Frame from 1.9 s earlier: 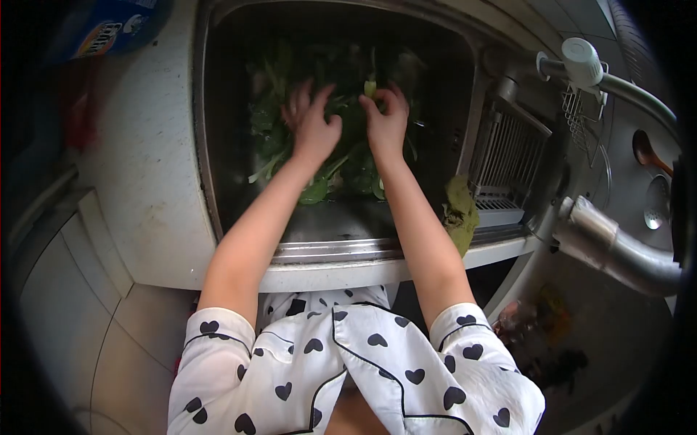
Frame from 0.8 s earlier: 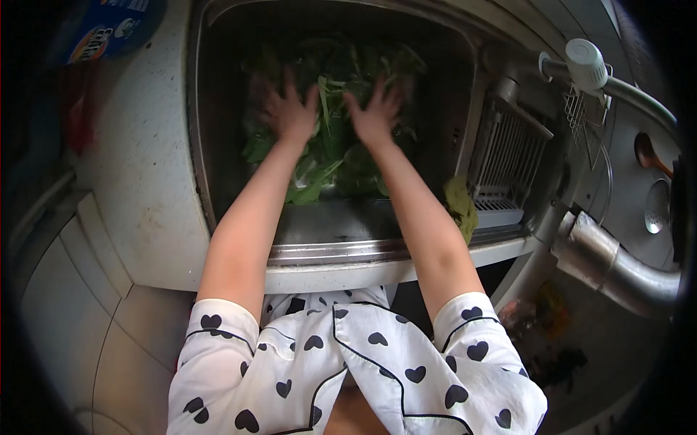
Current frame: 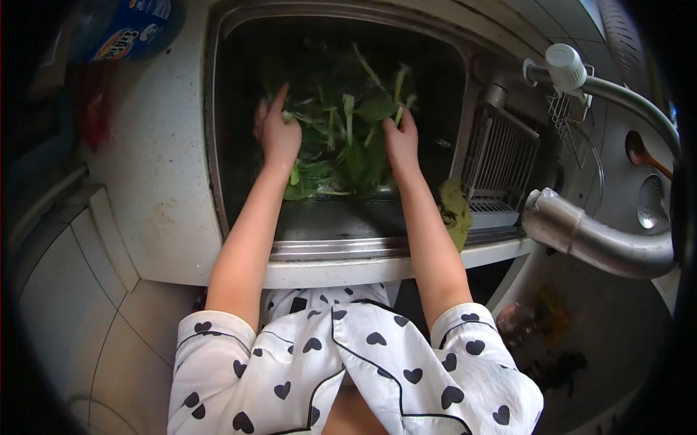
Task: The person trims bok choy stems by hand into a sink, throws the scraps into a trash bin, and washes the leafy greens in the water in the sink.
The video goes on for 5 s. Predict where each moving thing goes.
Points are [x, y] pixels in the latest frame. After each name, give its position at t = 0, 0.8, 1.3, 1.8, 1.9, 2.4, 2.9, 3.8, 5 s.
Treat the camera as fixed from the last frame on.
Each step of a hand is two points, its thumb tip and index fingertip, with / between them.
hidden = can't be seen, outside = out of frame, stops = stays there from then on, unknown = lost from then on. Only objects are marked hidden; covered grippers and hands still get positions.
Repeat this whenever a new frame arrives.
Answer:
pile of bok choy leaves: [340, 130] [344, 138] [336, 147] [336, 135] [335, 136] [338, 140] [338, 143] [337, 131] [335, 140]
left hand: [301, 110]/[288, 87] [330, 123]/[326, 108] [331, 127]/[321, 101] [337, 124]/[330, 109] [346, 124]/[341, 112] [318, 117]/[303, 94] [324, 125]/[310, 118] [323, 92]/[303, 67] [301, 119]/[308, 99]
right hand: [381, 114]/[392, 101] [357, 132]/[369, 105] [356, 124]/[380, 103] [358, 122]/[377, 102] [356, 124]/[370, 108] [362, 125]/[389, 108] [351, 113]/[363, 111] [359, 95]/[385, 76] [356, 125]/[364, 101]

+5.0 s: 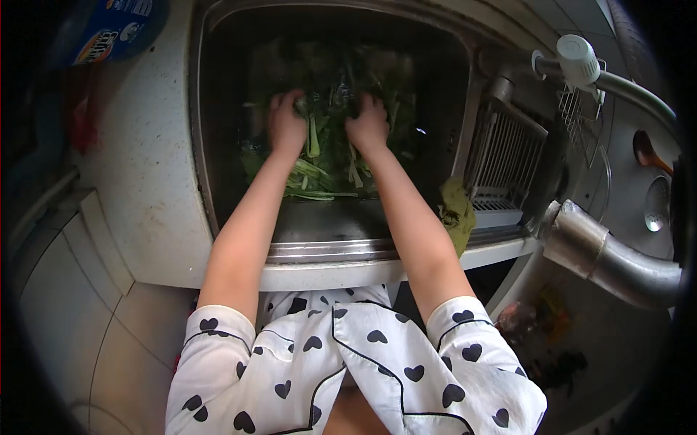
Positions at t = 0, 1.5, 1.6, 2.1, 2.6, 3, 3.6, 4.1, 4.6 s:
bok choy stalk with leaves: hidden [287, 147] [271, 154] [342, 144] [297, 163] [286, 154] [321, 149] [356, 124] hidden
left hand: [295, 114]/[302, 92] [267, 135]/[270, 130] [253, 137]/[257, 131] [350, 155]/[345, 137] [297, 117]/[292, 123] [277, 113]/[282, 111] [317, 133]/[327, 117] [313, 123]/[316, 117] [318, 127]/[300, 95]
right hand: [354, 119]/[362, 95] [337, 148]/[341, 132] [345, 146]/[347, 134] [364, 140]/[363, 130] [342, 134]/[351, 124] [397, 121]/[400, 113] [333, 149]/[343, 123] [378, 130]/[377, 125] [356, 123]/[383, 100]

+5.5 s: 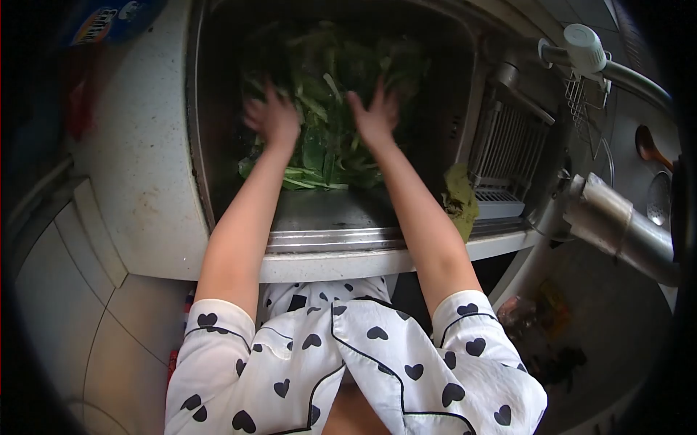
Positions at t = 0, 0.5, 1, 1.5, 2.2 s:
pile of bok choy leaves: [327, 122] [332, 106] [335, 118] [341, 119] [338, 145]
left hand: [291, 100]/[270, 79] [324, 100]/[315, 87] [285, 89]/[277, 68] [317, 104]/[313, 78] [381, 110]/[374, 85]
right hand: [348, 97]/[382, 79] [346, 84]/[351, 84] [385, 109]/[400, 97] [375, 91]/[395, 79] [387, 108]/[391, 91]

